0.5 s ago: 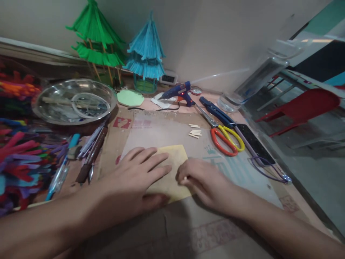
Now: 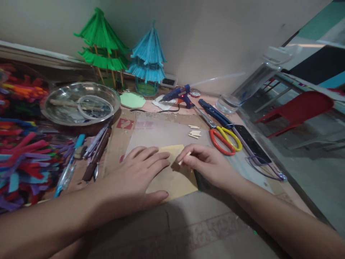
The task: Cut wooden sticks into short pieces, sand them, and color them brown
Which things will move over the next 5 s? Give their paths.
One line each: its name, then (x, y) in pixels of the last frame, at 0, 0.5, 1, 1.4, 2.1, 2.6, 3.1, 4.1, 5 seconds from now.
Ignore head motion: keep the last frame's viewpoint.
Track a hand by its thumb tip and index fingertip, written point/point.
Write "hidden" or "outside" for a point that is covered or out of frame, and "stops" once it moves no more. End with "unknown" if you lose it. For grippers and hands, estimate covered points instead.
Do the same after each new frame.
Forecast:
short wooden stick piece: (184, 158) (177, 166) (172, 172) (172, 172) (177, 169) (177, 167) (181, 164) (169, 171) (173, 183)
yellow sandpaper sheet: (171, 173) (168, 178) stops
left hand: (165, 193)/(170, 163) (169, 173)/(169, 166) (169, 170)/(166, 175) (170, 170)/(169, 177) (169, 170)/(169, 175) (171, 172)/(171, 175) (162, 179)/(167, 166) (164, 186)/(167, 163) (164, 188)/(166, 165)
right hand: (180, 160)/(180, 166) (181, 161)/(180, 162) (174, 169)/(174, 171) (172, 171)/(169, 176) (178, 170)/(176, 167) (177, 163)/(175, 165) (177, 167)/(177, 172) (168, 174)/(172, 182) (168, 174)/(169, 182)

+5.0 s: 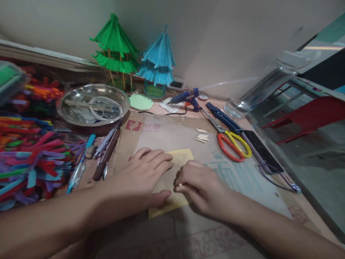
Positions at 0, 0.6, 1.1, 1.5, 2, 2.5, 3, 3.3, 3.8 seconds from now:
short wooden stick piece: (180, 186) (184, 175) (171, 174) (179, 168) (180, 168) (176, 170) (171, 171) (174, 172) (174, 173)
left hand: (170, 191)/(171, 167) (170, 191)/(172, 167) (171, 193)/(171, 166) (170, 193)/(171, 166) (172, 181)/(173, 170) (174, 172)/(171, 172) (165, 168)/(164, 179) (170, 172)/(170, 178) (171, 169)/(170, 173)
right hand: (174, 176)/(175, 185) (174, 175)/(174, 181) (174, 175)/(175, 182) (176, 176)/(176, 183) (179, 167)/(182, 168) (177, 170)/(177, 171) (172, 169)/(166, 174) (175, 172)/(171, 178) (174, 176)/(169, 181)

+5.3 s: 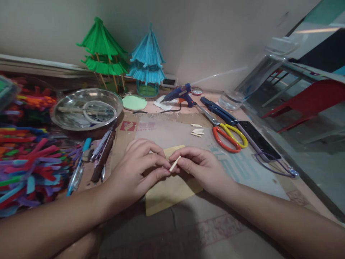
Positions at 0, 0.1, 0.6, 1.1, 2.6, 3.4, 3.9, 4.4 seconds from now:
short wooden stick piece: (175, 164) (174, 164) (174, 166) (171, 162) (168, 173) (172, 166) (172, 162) (170, 173)
left hand: (170, 168)/(171, 170) (171, 170)/(169, 171) (167, 174)/(169, 165) (166, 184)/(166, 161) (165, 186)/(166, 162) (164, 185)/(166, 161) (166, 167)/(166, 167) (168, 170)/(169, 171)
right hand: (174, 160)/(171, 161) (174, 161)/(172, 162) (175, 163)/(171, 168) (172, 163)/(172, 170) (172, 174)/(171, 183) (175, 170)/(172, 178) (177, 163)/(172, 160) (172, 168)/(173, 173)

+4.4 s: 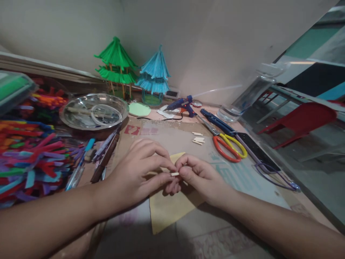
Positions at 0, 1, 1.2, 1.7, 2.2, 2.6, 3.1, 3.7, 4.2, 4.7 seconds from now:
short wooden stick piece: (175, 174) (176, 167) (176, 169) (185, 179) (185, 171) (179, 157) (180, 151) (178, 155) (180, 151) (180, 154)
left hand: (173, 171)/(173, 173) (172, 168)/(169, 169) (173, 169)/(171, 173) (182, 181)/(179, 185) (178, 179)/(177, 179) (171, 188)/(176, 174) (171, 188)/(175, 176) stops
right hand: (178, 168)/(177, 175) (181, 166)/(178, 165) (183, 164)/(179, 165) (179, 167)/(181, 174) (184, 167)/(182, 168) (180, 154)/(179, 158) (177, 155)/(175, 157) (176, 156)/(175, 158) (178, 155)/(177, 158) (179, 157)/(178, 161)

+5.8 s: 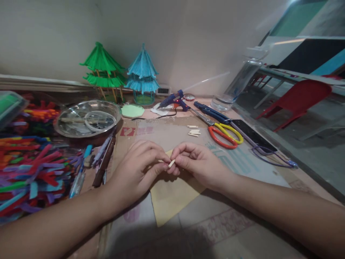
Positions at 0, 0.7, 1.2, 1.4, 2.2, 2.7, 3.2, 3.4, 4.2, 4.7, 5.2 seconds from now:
short wooden stick piece: (172, 163) (169, 160) (148, 137) (127, 132) (133, 123) stops
left hand: (166, 160)/(169, 167) (165, 164)/(164, 170) (162, 174)/(166, 171) (161, 175)/(166, 171) (161, 173)/(167, 170) (163, 170)/(168, 168) (167, 167)/(170, 170) (164, 160)/(167, 161) (167, 160)/(168, 158) (173, 166)/(168, 163) (167, 165)/(167, 165)
right hand: (174, 158)/(172, 160) (172, 155)/(174, 162) (153, 135)/(151, 138) (133, 129)/(132, 132) (190, 119)/(187, 123) (189, 134)/(186, 137) (173, 157)/(177, 153) (169, 167)/(173, 163) (172, 162)/(172, 165) (173, 158)/(172, 162) (172, 163)/(173, 161)

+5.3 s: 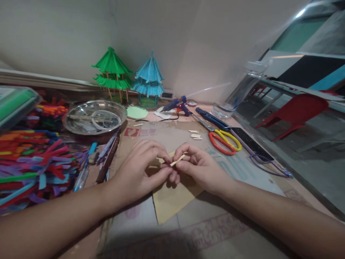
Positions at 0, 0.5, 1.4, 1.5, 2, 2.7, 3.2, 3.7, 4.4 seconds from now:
short wooden stick piece: (177, 160) (184, 152) (176, 155) hidden hidden hidden (174, 159) (173, 163) (175, 165)
left hand: (169, 165)/(169, 165) (170, 177)/(170, 171) (168, 182)/(167, 174) (168, 182)/(167, 174) (167, 182)/(164, 174) (166, 182)/(164, 175) (168, 163)/(167, 169) (171, 165)/(168, 168) (171, 165)/(172, 171)
right hand: (175, 163)/(175, 161) (184, 154)/(183, 158) (178, 162)/(180, 167) (177, 164)/(178, 169) (175, 166)/(177, 170) (175, 166)/(178, 169) (175, 153)/(174, 156) (174, 158)/(172, 161) (177, 156)/(173, 162)

